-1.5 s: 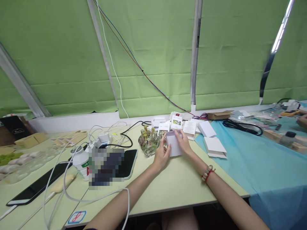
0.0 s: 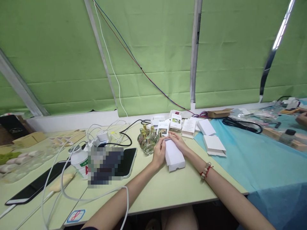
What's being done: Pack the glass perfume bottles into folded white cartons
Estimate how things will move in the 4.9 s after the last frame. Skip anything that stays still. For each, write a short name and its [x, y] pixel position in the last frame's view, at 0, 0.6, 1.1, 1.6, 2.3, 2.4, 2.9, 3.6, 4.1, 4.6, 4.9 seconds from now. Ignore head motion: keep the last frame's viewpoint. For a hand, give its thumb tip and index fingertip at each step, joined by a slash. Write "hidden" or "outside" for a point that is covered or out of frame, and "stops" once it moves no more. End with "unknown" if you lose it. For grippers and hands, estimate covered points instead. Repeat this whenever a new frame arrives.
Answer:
plain white cardboard insert: [175, 155] [172, 154] [172, 154] [172, 157] [173, 160] [173, 160] [173, 157] [172, 159] [176, 162] [185, 169] [185, 169]
white carton with red picture: [189, 128] [189, 128] [189, 128] [189, 128] [189, 128] [189, 128] [189, 128] [187, 125] [188, 127] [181, 134] [177, 138]
left hand: [164, 141]/[168, 139] [160, 139]/[165, 138] [160, 139]/[165, 138] [162, 139]/[167, 139] [163, 140]/[167, 143] [163, 140]/[167, 144] [166, 142]/[168, 142] [165, 141]/[168, 144] [172, 145]/[171, 146] [175, 148]/[167, 136] [174, 147]/[169, 137]
right hand: [169, 134]/[168, 133] [170, 136]/[168, 139] [169, 139]/[168, 139] [170, 137]/[171, 140] [168, 139]/[168, 139] [168, 139]/[168, 139] [174, 137]/[172, 136] [186, 132]/[190, 126] [191, 125]/[191, 124] unknown

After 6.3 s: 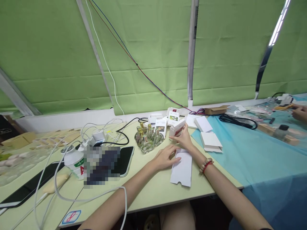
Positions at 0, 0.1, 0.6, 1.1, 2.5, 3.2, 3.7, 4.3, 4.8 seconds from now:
plain white cardboard insert: [182, 169] [182, 169] [178, 162] [176, 165] [170, 147] stops
left hand: [179, 157]/[181, 151] [178, 158]/[182, 154] [170, 151]/[175, 145] [174, 153]/[176, 146] [159, 138]/[159, 134] [161, 138]/[159, 132] [163, 140]/[159, 134] [160, 140]/[158, 134] [163, 140]/[159, 135]
right hand: [170, 136]/[182, 121] [170, 135]/[182, 122] [174, 129]/[188, 120] [171, 133]/[181, 124] [173, 133]/[169, 136] [169, 133]/[167, 134] [168, 134]/[166, 135] [170, 133]/[168, 134] [170, 133]/[168, 132]

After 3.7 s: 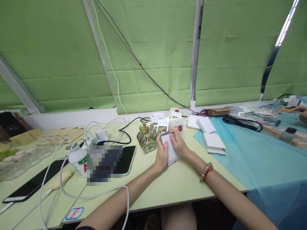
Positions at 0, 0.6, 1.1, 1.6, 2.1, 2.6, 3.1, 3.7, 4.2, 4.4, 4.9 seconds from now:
plain white cardboard insert: [171, 149] [171, 148] [171, 148] [171, 149] [171, 149] [171, 149] [171, 149] [171, 149] [171, 151] [170, 151] [166, 143]
left hand: [165, 140]/[162, 133] [163, 139]/[161, 134] [165, 140]/[162, 135] [162, 138]/[160, 134] [164, 139]/[162, 133] [164, 139]/[161, 133] [164, 139]/[159, 131] [165, 140]/[163, 135] [165, 140]/[164, 136] [164, 139]/[162, 136] [158, 136]/[154, 133]

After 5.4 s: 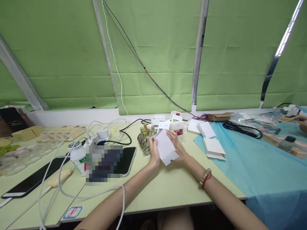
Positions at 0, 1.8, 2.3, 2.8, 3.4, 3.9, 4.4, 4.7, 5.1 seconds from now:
plain white cardboard insert: [166, 147] [181, 136] [183, 139] [180, 143] [184, 134] [185, 130] [188, 134] [187, 132] [192, 130]
white carton with red picture: [177, 129] [177, 129] [177, 139] [174, 146] [172, 148] [173, 149] [170, 146] [171, 144] [171, 141]
left hand: [156, 139]/[156, 137] [174, 152]/[168, 136] [175, 147]/[172, 143] [171, 143]/[168, 138] [177, 151]/[164, 135] [173, 146]/[164, 134] [170, 145]/[162, 134] [169, 145]/[163, 134] [169, 146]/[166, 135]
right hand: [164, 154]/[167, 132] [188, 129]/[181, 128] [186, 129]/[180, 131] [179, 131]/[173, 134] [189, 126]/[180, 127] [190, 125]/[188, 125] [188, 128]/[189, 127] [186, 127]/[193, 127] [187, 128]/[199, 124]

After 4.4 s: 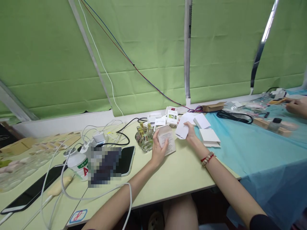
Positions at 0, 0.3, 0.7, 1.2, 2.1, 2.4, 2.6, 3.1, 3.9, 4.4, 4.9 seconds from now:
plain white cardboard insert: [183, 127] [183, 126] [187, 123] [182, 128] [177, 126] [175, 127] [175, 127] [169, 128] hidden hidden [166, 131]
left hand: [167, 140]/[158, 130] [166, 140]/[159, 131] [166, 141]/[162, 131] [168, 141]/[164, 132] [171, 144]/[166, 134] [169, 143]/[168, 135] [168, 143]/[170, 136] [167, 141]/[160, 131] [161, 137]/[162, 132] [161, 138]/[161, 136] [164, 140]/[165, 137]
right hand: [183, 121]/[185, 120] [181, 121]/[188, 120] [182, 122]/[194, 116] [190, 118]/[182, 119] [179, 123]/[184, 115] [176, 126]/[181, 117] [173, 129]/[176, 119] [171, 131]/[175, 119] [169, 132]/[168, 131] stops

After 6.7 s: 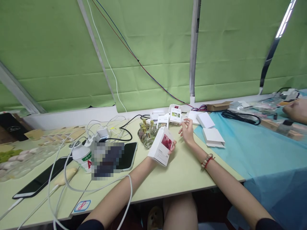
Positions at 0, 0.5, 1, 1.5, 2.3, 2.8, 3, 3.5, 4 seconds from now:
white carton with red picture: [162, 146] [178, 162] [176, 165] [174, 162] [175, 164] [177, 166] stops
clear glass perfume bottle: [149, 143] [149, 143] [149, 143] [149, 143] [149, 143] [149, 143] [149, 143] [154, 143] [152, 149]
left hand: [162, 132]/[171, 140] [176, 143]/[172, 148] [169, 155]/[173, 156] [167, 156]/[171, 158] [169, 154]/[170, 158] [169, 156]/[172, 158] [169, 157]/[173, 158] stops
right hand: [182, 122]/[184, 121] [171, 135]/[170, 131] [148, 127]/[147, 125] [140, 131]/[139, 129] [143, 131]/[138, 130] [140, 129]/[138, 126] [137, 133]/[138, 126] [144, 137]/[143, 131] [148, 135]/[146, 130]

